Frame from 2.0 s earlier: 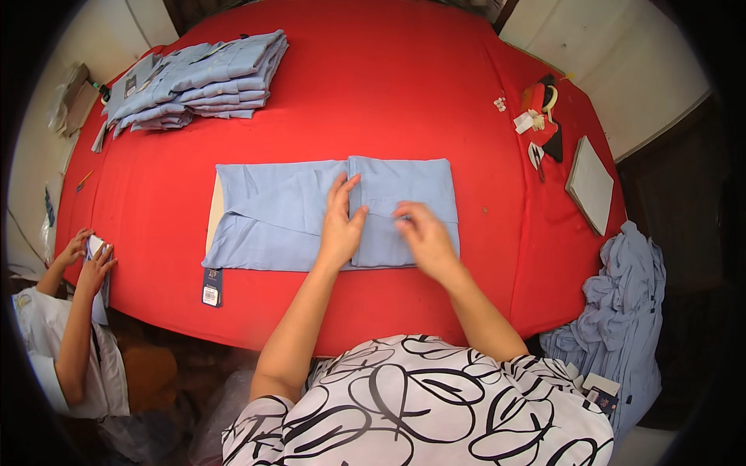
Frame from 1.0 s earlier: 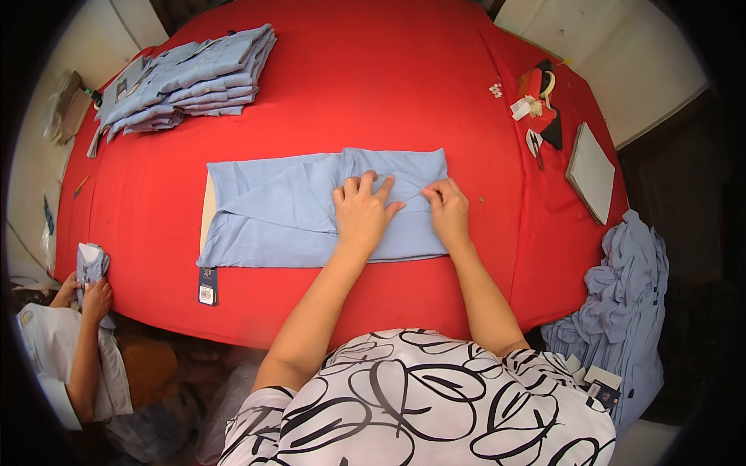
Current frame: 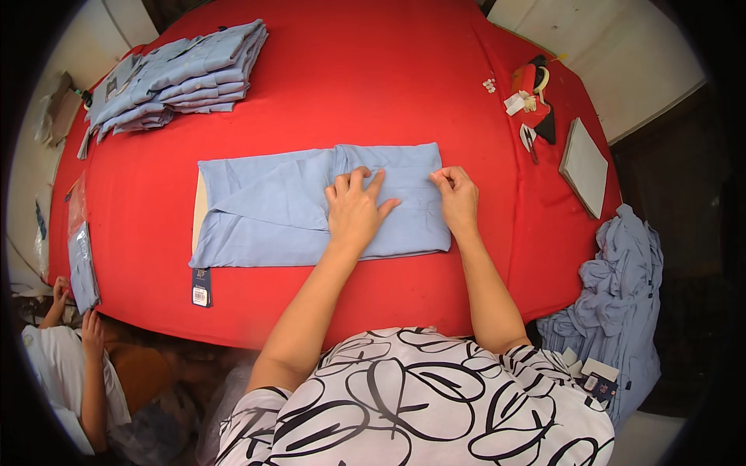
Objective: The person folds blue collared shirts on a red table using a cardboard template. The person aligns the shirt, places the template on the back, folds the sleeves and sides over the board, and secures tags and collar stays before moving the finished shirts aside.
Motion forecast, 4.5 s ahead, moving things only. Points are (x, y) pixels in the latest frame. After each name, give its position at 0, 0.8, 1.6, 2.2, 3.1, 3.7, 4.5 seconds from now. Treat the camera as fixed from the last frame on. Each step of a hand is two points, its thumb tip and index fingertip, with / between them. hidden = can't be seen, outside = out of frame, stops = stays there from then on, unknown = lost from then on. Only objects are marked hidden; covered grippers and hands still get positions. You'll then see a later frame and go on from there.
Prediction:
light blue shirt with tag and cardboard insert: (321, 207) (322, 206) (320, 207) (324, 205) (323, 206) (257, 197) (351, 207)
left hand: (394, 203)/(380, 176) (395, 202)/(381, 176) (394, 203)/(380, 175) (391, 201)/(381, 174) (397, 212)/(388, 189) (219, 189)/(219, 183) (311, 240)/(295, 237)
right hand: (434, 175)/(435, 178) (412, 180)/(416, 183) (418, 190)/(420, 187) (469, 210)/(469, 211) (438, 194)/(445, 196) (424, 205)/(411, 187) (356, 170)/(365, 132)

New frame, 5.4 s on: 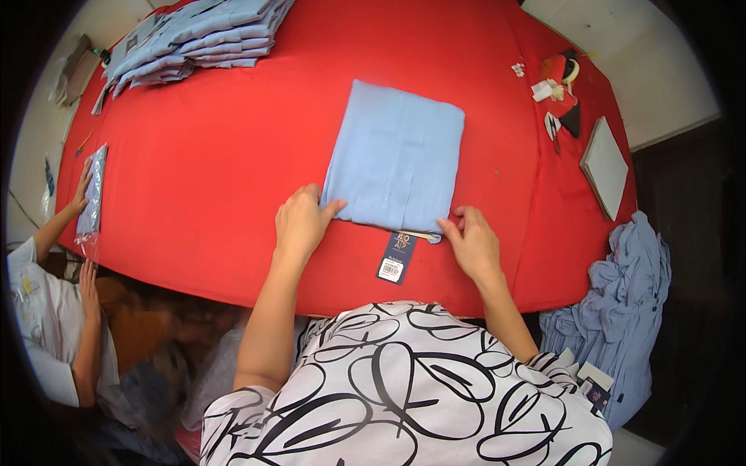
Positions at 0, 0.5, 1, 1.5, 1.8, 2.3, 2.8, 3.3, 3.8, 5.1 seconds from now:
light blue shirt with tag and cardboard insert: (394, 160) (393, 164) (397, 170) (373, 193) (377, 157) (373, 143) (360, 151) (376, 50) (362, 128) (369, 134)
left hand: (338, 205)/(314, 204) (336, 214)/(319, 204) (330, 215)/(327, 208) (289, 106)/(298, 104) (320, 62)/(323, 69) (330, 60)/(319, 57) (303, 89)/(299, 92) (279, 83)/(282, 75) (338, 202)/(338, 178) (402, 199)/(413, 168)
right hand: (445, 223)/(457, 215) (443, 231)/(450, 229) (448, 233)/(443, 236) (503, 133)/(494, 125) (498, 106)/(439, 101) (431, 84)/(425, 66) (394, 99)/(404, 91) (433, 97)/(437, 80) (426, 173)/(432, 169) (444, 216)/(446, 202)

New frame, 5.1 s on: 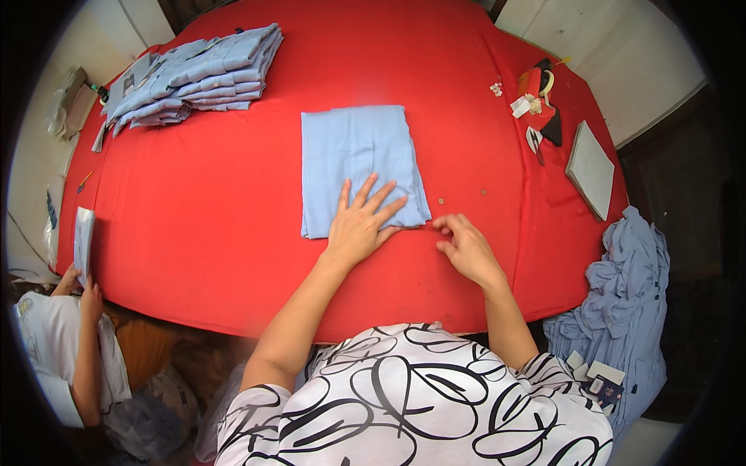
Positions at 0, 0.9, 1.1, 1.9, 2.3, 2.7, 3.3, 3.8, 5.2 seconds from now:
light blue shirt with tag and cardboard insert: (361, 170) (360, 170) (369, 164) (374, 226) stops
left hand: (397, 228)/(404, 198) (322, 199)/(313, 181) (298, 172)/(308, 164) (380, 160)/(366, 148) (411, 163)/(401, 152) (386, 148)/(376, 143) (320, 174)/(316, 160) (326, 165)/(327, 158) (383, 165)/(380, 155)
right hand: (438, 241)/(438, 227) (425, 228)/(418, 215) (456, 197)/(449, 184) (425, 159)/(426, 167) (416, 149)/(411, 157) (412, 157)/(414, 155) (411, 154)/(411, 152) (411, 154)/(411, 154) (420, 156)/(424, 155)

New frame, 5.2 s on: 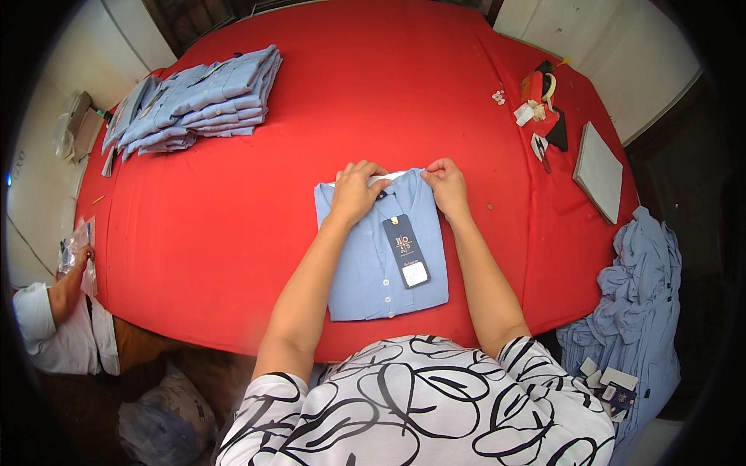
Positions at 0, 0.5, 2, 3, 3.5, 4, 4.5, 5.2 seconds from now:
left hand: (386, 184)/(382, 174) (381, 183)/(387, 178) (363, 185)/(364, 180) (354, 193)/(346, 179) (414, 177)/(398, 167) (409, 169)/(395, 170) (413, 180)/(401, 174) (413, 181)/(399, 175)
right hand: (422, 172)/(427, 171) (423, 173)/(421, 171) (404, 240)/(420, 232) (409, 172)/(417, 166) (423, 206)/(425, 183) (418, 215)/(405, 198) (427, 231)/(425, 216) (431, 218)/(434, 219)

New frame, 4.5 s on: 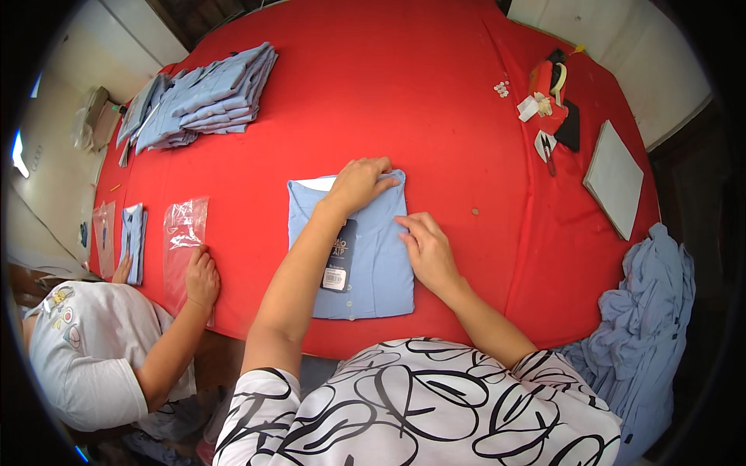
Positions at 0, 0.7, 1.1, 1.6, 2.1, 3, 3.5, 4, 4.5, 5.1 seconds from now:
light blue shirt with tag and cardboard insert: (352, 247) (353, 248) (352, 246) (353, 246) (352, 246) (353, 246) (348, 245) (308, 243) (193, 187) (184, 191)
small thread snips: (548, 154) (548, 154) (548, 154) (541, 141) (408, 222) (529, 151) (557, 168) stops
left hand: (396, 178)/(385, 172) (397, 179)/(383, 172) (392, 178)/(380, 166) (378, 225)/(379, 209) (378, 220)/(381, 203) (350, 206)/(346, 193) (300, 203)/(293, 187) (268, 209)/(274, 184) (169, 167)/(175, 151) (233, 214)/(227, 197)
right hand: (403, 234)/(401, 219) (410, 220)/(414, 221) (518, 161)/(516, 158) (535, 147)/(536, 144) (406, 231)/(410, 216) (525, 157)/(534, 145) (413, 207)/(407, 181) (360, 211)/(354, 179) (217, 167)/(213, 144) (384, 240)/(408, 211)

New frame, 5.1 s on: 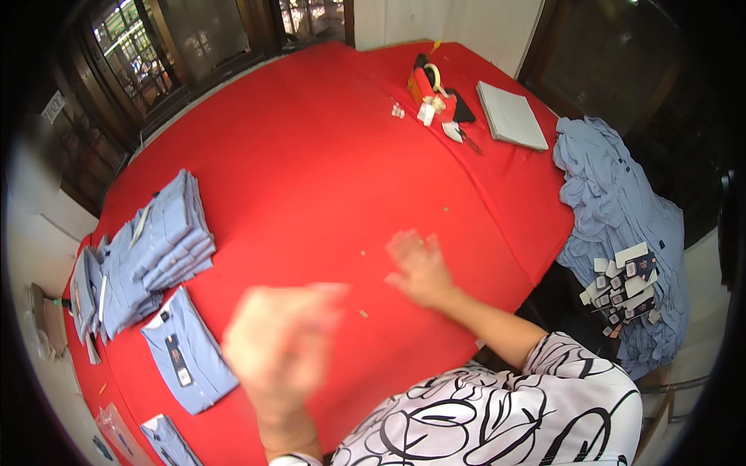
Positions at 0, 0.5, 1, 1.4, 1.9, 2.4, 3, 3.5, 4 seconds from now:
left hand: (331, 309)/(326, 294) (618, 363)/(627, 352) (546, 296)/(548, 284) (515, 234)/(498, 233) (552, 264)/(545, 243) unknown
right hand: (391, 279)/(392, 245) (485, 246)/(483, 228) (501, 240)/(505, 232) (507, 238)/(509, 239) (484, 198)/(481, 195) (481, 191)/(479, 189) stops

